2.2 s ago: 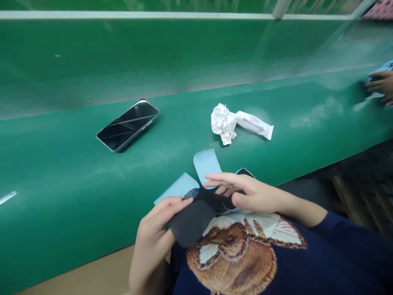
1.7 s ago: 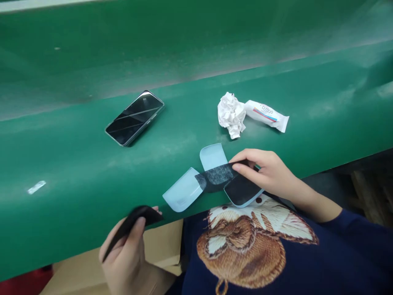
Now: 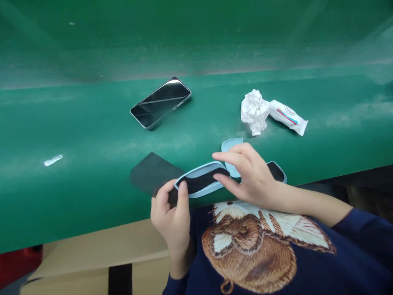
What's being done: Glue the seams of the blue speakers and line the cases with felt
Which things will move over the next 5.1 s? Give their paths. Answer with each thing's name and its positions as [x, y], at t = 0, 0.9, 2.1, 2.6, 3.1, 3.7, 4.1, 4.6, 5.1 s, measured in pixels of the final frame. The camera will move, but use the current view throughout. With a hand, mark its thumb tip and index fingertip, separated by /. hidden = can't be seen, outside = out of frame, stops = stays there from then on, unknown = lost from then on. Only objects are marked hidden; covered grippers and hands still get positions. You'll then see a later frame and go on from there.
light blue Mickey case shell: [201, 179] [221, 181] [229, 176] [233, 172] [236, 169] stops
black felt piece: [201, 180] [220, 179] [229, 174] [233, 171] [235, 167] [237, 169] [240, 166] stops
black felt piece: [155, 175] [179, 168] [181, 157] [178, 160] [188, 162] [193, 154] [193, 153] [209, 150] [210, 150]
left hand: [182, 184]/[179, 182] [199, 183]/[198, 173] [211, 174]/[205, 169] [214, 177]/[207, 169] [213, 176]/[205, 170] [213, 177]/[210, 170] [213, 179]/[206, 165] [225, 172]/[220, 168] [220, 173]/[218, 181]
right hand: [218, 174]/[211, 155] [241, 166]/[231, 165] [251, 163]/[237, 153] [257, 163]/[246, 155] [262, 162]/[251, 154] [263, 164]/[253, 155] [267, 160]/[256, 150] [264, 161]/[252, 149] [265, 161]/[252, 149]

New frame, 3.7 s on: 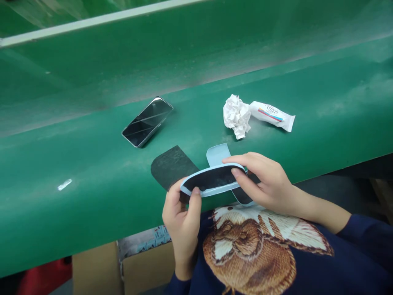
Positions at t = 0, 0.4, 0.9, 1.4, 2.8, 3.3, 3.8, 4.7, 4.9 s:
light blue Mickey case shell: [213, 180] [215, 177] [217, 178] [215, 178] [228, 192] [235, 209] [242, 185] [251, 184] [251, 184]
black felt piece: [212, 179] [215, 176] [217, 176] [215, 175] hidden hidden hidden [250, 184] [251, 183]
black felt piece: [173, 169] [173, 168] [188, 162] [191, 162] [170, 189] hidden hidden [177, 177] [179, 176]
left hand: [195, 188]/[191, 182] [194, 190]/[188, 176] [206, 182]/[203, 178] [203, 183]/[202, 191] [202, 196]/[198, 191] unknown
right hand: [235, 172]/[223, 165] [239, 168]/[226, 159] [239, 168]/[226, 157] [239, 169]/[225, 158] [255, 183]/[242, 185] [265, 203]/[252, 221] [266, 173]/[255, 171] [264, 173]/[256, 168] [262, 174]/[254, 163]

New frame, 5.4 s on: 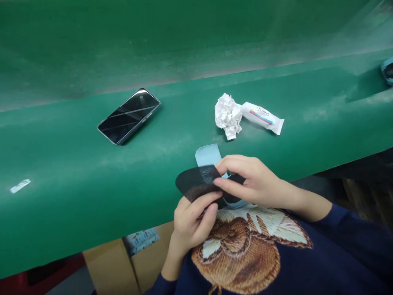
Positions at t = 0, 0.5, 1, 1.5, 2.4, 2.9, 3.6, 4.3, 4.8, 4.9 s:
light blue case shell: [209, 158] [206, 170] [181, 173] [195, 186] [202, 189] [207, 171] [216, 165] [220, 159] stops
black felt piece: [199, 182] [236, 156] [240, 167] [203, 189] [202, 188] [205, 169] [212, 163] [211, 158] stops
left hand: [208, 203]/[216, 194] [191, 156]/[196, 158] [165, 171]/[168, 164] [167, 183]/[183, 166] [188, 177]/[190, 166] [184, 162]/[177, 151] [196, 165]/[185, 156] [188, 156]/[183, 154] [195, 158]/[184, 149] [194, 157]/[188, 149]
right hand: [217, 178]/[217, 177] [244, 152]/[244, 158] [246, 151]/[243, 154] [210, 174]/[213, 176] [198, 170]/[200, 170] [227, 165]/[221, 132] [233, 156]/[224, 150] [237, 151]/[223, 139] stops

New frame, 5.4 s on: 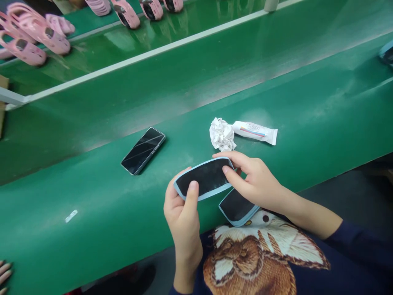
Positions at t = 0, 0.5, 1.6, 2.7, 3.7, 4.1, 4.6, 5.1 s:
light blue case shell: [204, 179] [208, 180] [241, 204] [280, 162] [278, 165] [277, 166] [275, 168] [274, 168]
black felt piece: [204, 178] [208, 177] [240, 202] [280, 160] [277, 164] [276, 165] [274, 166] [273, 166]
left hand: [192, 181]/[187, 172] [205, 183]/[193, 172] [229, 212]/[225, 196] [266, 219]/[261, 199] [257, 209]/[257, 200] [256, 210]/[251, 208] [254, 208]/[258, 197] [255, 208]/[258, 199]
right hand: [226, 169]/[213, 160] [229, 169]/[216, 159] [253, 192]/[240, 185] [296, 157]/[285, 145] [294, 160]/[282, 150] [293, 160]/[280, 152] stops

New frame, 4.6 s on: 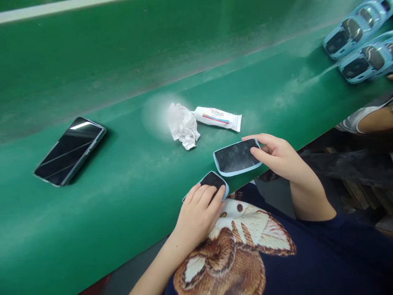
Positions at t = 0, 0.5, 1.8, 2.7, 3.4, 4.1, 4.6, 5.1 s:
light blue Mickey case shell: [208, 187] [208, 187] [206, 201] [207, 195] [208, 198] hidden hidden hidden
light blue case shell: [238, 157] [237, 158] [218, 176] [233, 155] [206, 198] [207, 195] [199, 193] [109, 231]
black felt piece: [211, 180] [211, 180] [203, 201] [207, 193] hidden hidden hidden hidden
black felt piece: [237, 156] [236, 156] [217, 175] [232, 153] [205, 197] [206, 194] [198, 192] [106, 230]
felt-lined light blue case shell: hidden hidden [208, 205] [209, 199] [208, 199] [208, 200] [200, 197] [113, 234]
left hand: [221, 200]/[224, 189] [221, 200]/[224, 191] [194, 204]/[189, 189] [195, 204]/[194, 190] [186, 209]/[188, 194] [195, 210]/[185, 194] [188, 221]/[185, 199] [96, 246]/[98, 245]
right hand: [251, 149]/[241, 142] [251, 150]/[241, 143] [232, 167]/[221, 156] [246, 150]/[238, 137] [219, 186]/[205, 176] [214, 188]/[208, 164] [204, 185]/[198, 170] [150, 223]/[139, 181]

